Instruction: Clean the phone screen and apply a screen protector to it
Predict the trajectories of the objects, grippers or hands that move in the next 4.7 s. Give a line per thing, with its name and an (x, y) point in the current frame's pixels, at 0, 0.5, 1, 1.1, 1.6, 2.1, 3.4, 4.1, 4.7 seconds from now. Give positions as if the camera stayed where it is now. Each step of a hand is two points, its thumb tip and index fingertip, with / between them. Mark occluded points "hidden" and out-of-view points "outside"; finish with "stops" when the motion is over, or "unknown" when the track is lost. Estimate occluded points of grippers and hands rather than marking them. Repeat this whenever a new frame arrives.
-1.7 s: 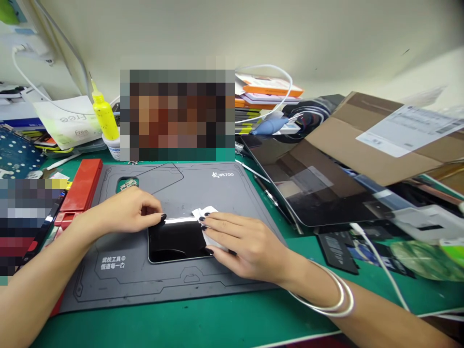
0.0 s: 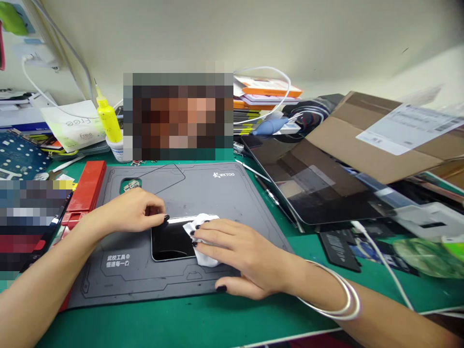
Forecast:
left hand: (162, 218)/(159, 223) (161, 217)/(158, 224) (153, 215)/(159, 223) (154, 216)/(159, 224) (162, 245)/(158, 223) (151, 264)/(162, 225) stops
right hand: (211, 283)/(197, 252) (209, 278)/(197, 249) (207, 268)/(194, 245) (210, 267)/(197, 243) (208, 275)/(195, 243) (209, 259)/(202, 242) (209, 250)/(201, 247) (208, 250)/(201, 245) (209, 247)/(201, 243)

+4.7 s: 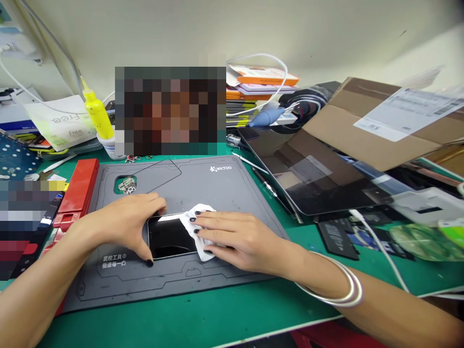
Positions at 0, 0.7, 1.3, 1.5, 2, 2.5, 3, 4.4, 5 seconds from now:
white cleaning wipe: (200, 231) (201, 224) (202, 227) (198, 238) (204, 221) (202, 223) (199, 231) (200, 243) (202, 221)
right hand: (206, 244)/(198, 240) (205, 240)/(198, 233) (206, 238)/(200, 238) (207, 247)/(196, 247) (210, 229)/(200, 231) (210, 232)/(200, 233) (209, 242)/(196, 244) (207, 250)/(198, 251) (210, 233)/(199, 234)

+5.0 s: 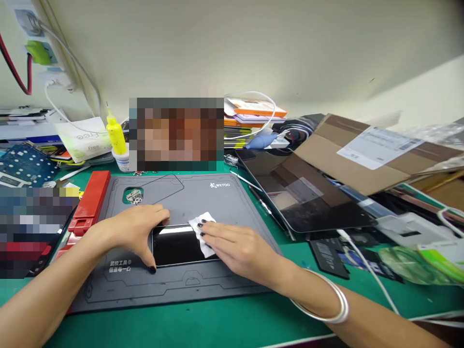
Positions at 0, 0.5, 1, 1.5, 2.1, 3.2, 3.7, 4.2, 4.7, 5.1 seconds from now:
white cleaning wipe: (204, 233) (200, 244) (201, 242) (246, 209) (258, 207) stops
clear glass screen protector: (162, 189) (162, 189) (162, 189) (161, 190) (174, 190) (190, 240) (189, 242) stops
left hand: (151, 270)/(161, 231) (151, 270)/(161, 231) (164, 248)/(160, 222) (144, 204)/(138, 193) (151, 204)/(144, 190) (160, 257)/(158, 234) (161, 258)/(160, 235) (160, 262)/(162, 238) stops
right hand: (211, 243)/(201, 244) (209, 253)/(199, 254) (209, 249)/(201, 255) (241, 203)/(229, 202) (211, 206)/(205, 192) (219, 249)/(201, 221) (220, 250)/(202, 228) (217, 255)/(202, 241) (216, 257)/(203, 245) (215, 257)/(202, 245)

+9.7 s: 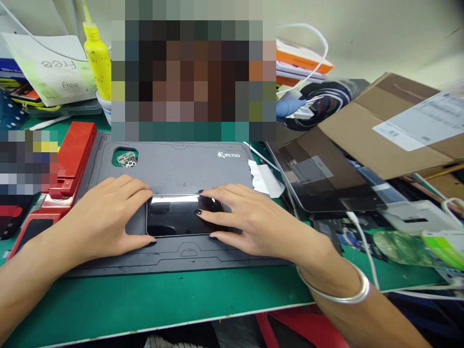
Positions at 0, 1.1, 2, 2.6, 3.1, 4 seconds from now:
right hand: (211, 226)/(200, 218) (212, 226)/(200, 218) (225, 227)/(214, 195) (224, 226)/(213, 197) (226, 229)/(218, 200) (226, 226)/(213, 201)

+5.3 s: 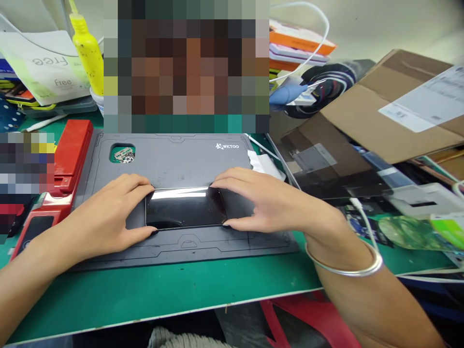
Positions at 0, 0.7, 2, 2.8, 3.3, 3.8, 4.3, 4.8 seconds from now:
right hand: (223, 220)/(211, 195) (223, 220)/(211, 193) (222, 219)/(209, 194) (222, 220)/(210, 191) (220, 222)/(212, 194) (223, 218)/(216, 190) (218, 215)/(217, 194) (217, 203)/(223, 196)

